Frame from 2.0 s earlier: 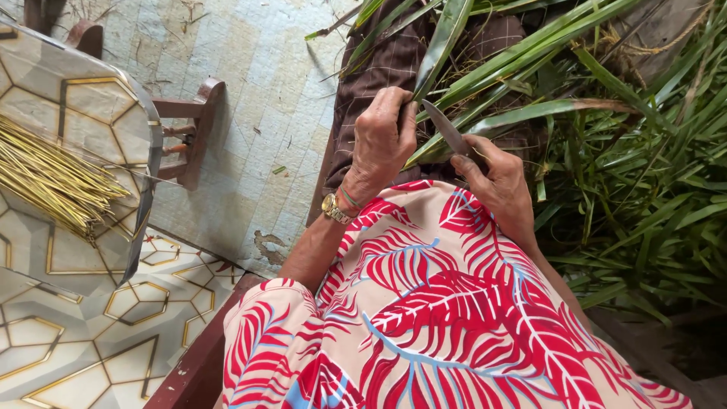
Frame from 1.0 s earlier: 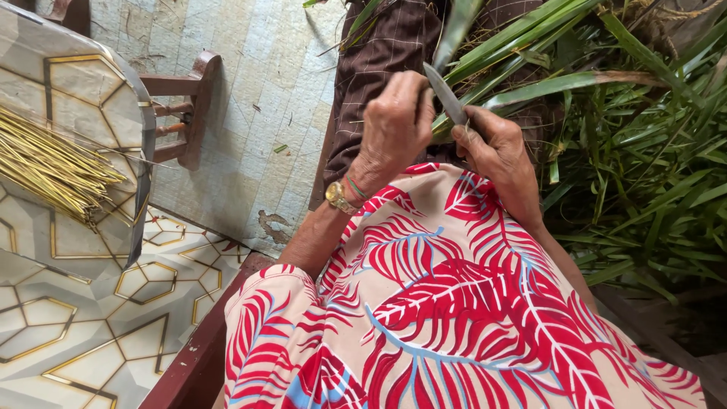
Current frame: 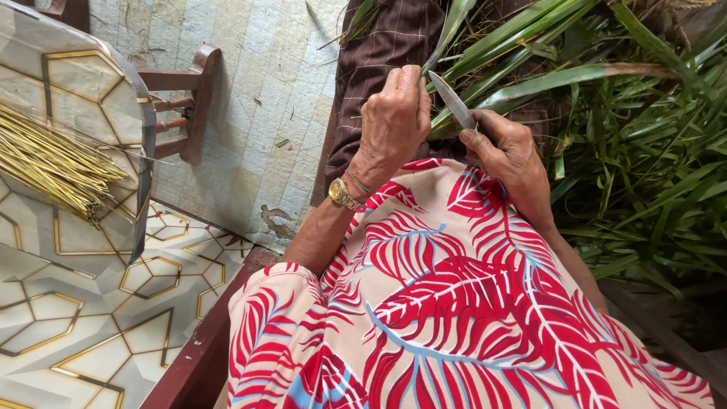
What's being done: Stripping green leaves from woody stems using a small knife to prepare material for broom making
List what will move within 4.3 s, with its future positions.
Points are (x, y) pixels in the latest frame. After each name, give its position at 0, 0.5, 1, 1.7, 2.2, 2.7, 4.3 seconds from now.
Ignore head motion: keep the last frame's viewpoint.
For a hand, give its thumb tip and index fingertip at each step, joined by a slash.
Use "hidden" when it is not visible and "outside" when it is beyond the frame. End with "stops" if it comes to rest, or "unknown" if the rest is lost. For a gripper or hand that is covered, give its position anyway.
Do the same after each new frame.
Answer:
small knife with purple handle: (466, 119) (468, 118) (463, 118) (464, 119) (465, 119) (451, 102) (647, 151)
long palm leaf with thin woody midrib: (451, 27) (450, 30) (448, 30) (450, 29) (452, 27) (429, 25) (569, 16)
left hand: (423, 81)/(418, 83) (422, 80)/(419, 86) (421, 80)/(417, 85) (425, 81)/(422, 86) (428, 84)/(423, 88) (416, 73)/(413, 76) (496, 71)/(495, 74)
right hand: (464, 132)/(460, 132) (467, 131)/(462, 130) (460, 131)/(458, 133) (463, 134)/(460, 128) (463, 136)/(459, 131) (447, 118)/(446, 111) (700, 110)/(687, 88)

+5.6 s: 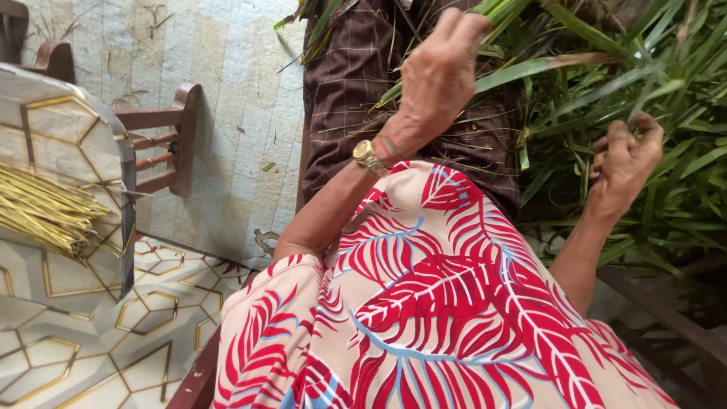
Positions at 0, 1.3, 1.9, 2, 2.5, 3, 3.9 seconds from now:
small knife with purple handle: (628, 127) (515, 124) (551, 115) (552, 113) (568, 123) (569, 94) (556, 78)
long palm leaf with thin woody midrib: (503, 14) (587, 65) (573, 70) (566, 72) (597, 83) (583, 77) (578, 77)
left hand: (474, 37)/(485, 28) (516, 101)/(502, 101) (483, 120)/(476, 119) (476, 119)/(477, 116) (532, 104)/(523, 114) (534, 103)/(533, 113) (528, 111)/(532, 108)
right hand: (619, 121)/(628, 120) (515, 123)/(526, 90) (569, 90)/(574, 71) (572, 86)/(572, 73) (601, 96)/(601, 70) (562, 110)/(562, 82) (530, 119)/(537, 106)

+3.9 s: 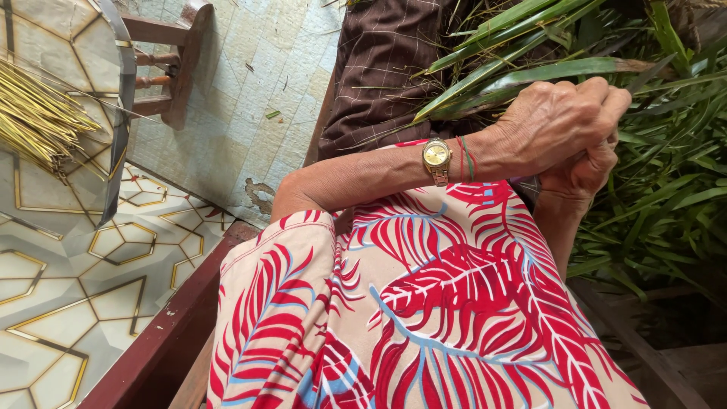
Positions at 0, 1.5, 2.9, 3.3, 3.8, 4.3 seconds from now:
small knife with purple handle: (638, 82) (645, 124) (630, 123) (685, 154) (603, 123) (652, 122)
long palm leaf with thin woody midrib: (665, 86) (674, 99) (554, 94) (451, 35) (654, 79) (652, 84)
left hand: (593, 112)/(601, 110) (588, 124)/(582, 122) (477, 102)/(466, 107) (390, 60)/(387, 67) (613, 78)/(613, 81) (612, 73)/(605, 89)
right hand: (594, 121)/(605, 109) (694, 107)/(675, 94) (674, 91)/(676, 70) outside (621, 98)/(615, 88) (689, 107)/(688, 77)

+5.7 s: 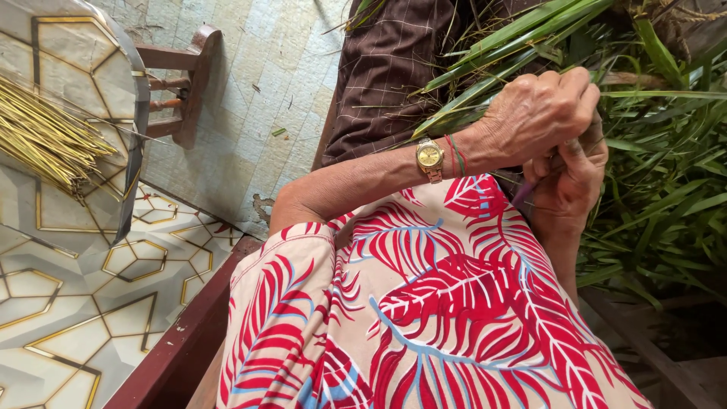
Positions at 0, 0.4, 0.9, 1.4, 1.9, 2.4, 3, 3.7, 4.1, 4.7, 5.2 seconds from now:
small knife with purple handle: (545, 168) (539, 179) (528, 177) (528, 173) (549, 150) (598, 123) (577, 130) (573, 142) (560, 148) (640, 136) (675, 168)
long palm leaf with thin woody midrib: (630, 93) (631, 87) (623, 83) (624, 81) (623, 75) (616, 87) (600, 84) (598, 91) (591, 91) (569, 105) (527, 74)
left hand: (568, 93)/(571, 108) (572, 96)/(570, 102) (558, 91)/(556, 100) (560, 97)/(559, 107) (551, 111)/(561, 106) (551, 100)/(550, 114) (569, 104)/(569, 105) (556, 124)/(572, 104) (557, 121)/(572, 104) (515, 108)/(525, 111) (450, 59)/(451, 67)
right hand: (561, 137)/(573, 111) (565, 127)/(575, 109) (546, 128)/(556, 109) (547, 130)/(556, 125) (551, 115)/(562, 117) (625, 103)/(609, 109) (599, 104)/(598, 80) (599, 108)/(583, 121) (581, 109)/(567, 140) (676, 110)/(668, 103) outside/(725, 133)

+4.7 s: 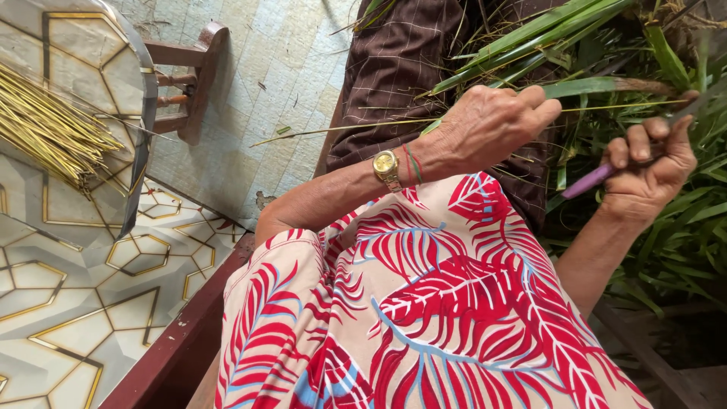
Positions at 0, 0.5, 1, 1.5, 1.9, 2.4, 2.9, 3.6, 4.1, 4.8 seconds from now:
small knife with purple handle: (650, 141) (684, 174) (635, 165) (648, 129) (620, 119) (574, 105) (580, 104) (578, 112) (652, 126) (544, 123)
long palm leaf with thin woody midrib: (579, 109) (540, 77) (522, 64) (570, 88) (546, 12) (572, 70) (557, 85) (527, 106) (517, 124) (546, 98)
left hand: (526, 111)/(536, 114) (461, 61)/(462, 68) (505, 56)/(501, 60) (505, 92)/(505, 91) outside (533, 98)/(536, 84) (523, 96)/(517, 96) (501, 112)/(496, 124) (486, 123)/(482, 135) (517, 122)/(520, 124)
right hand: (688, 116)/(679, 109) outside (636, 160)/(664, 107) (667, 97)/(671, 72) (609, 126)/(618, 91) (577, 102)/(579, 64) (569, 108)/(571, 78) (580, 104)/(575, 81) (686, 92)/(696, 73) (537, 125)/(544, 102)

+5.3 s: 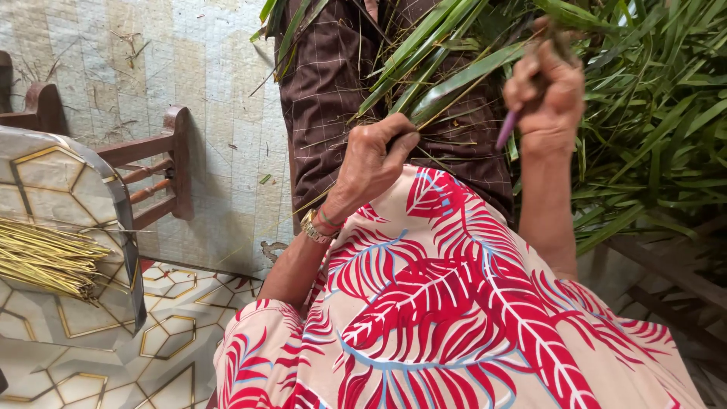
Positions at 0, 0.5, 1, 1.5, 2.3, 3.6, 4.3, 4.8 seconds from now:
small knife with purple handle: (536, 80) (443, 116) (528, 81) (445, 121) (587, 61) (491, 153) (459, 104) (524, 63)
long palm leaf with thin woody midrib: (454, 100) (454, 93) (460, 104) (464, 95) (472, 111) (452, 58) (476, 44) (485, 76)
left hand: (413, 136)/(411, 144) (428, 128)/(433, 126) (412, 150)/(410, 158) (434, 130)/(443, 128) (409, 155)/(405, 164) (473, 96)/(476, 94) (437, 105)/(447, 105) (431, 138)/(430, 129)
right hand: (546, 42)/(542, 27) (440, 129)/(436, 105) (532, 51)/(521, 50) (443, 132)/(440, 110) (610, 25)/(605, 27) (462, 153)/(479, 145) (456, 116)/(452, 78) (516, 52)/(519, 35)

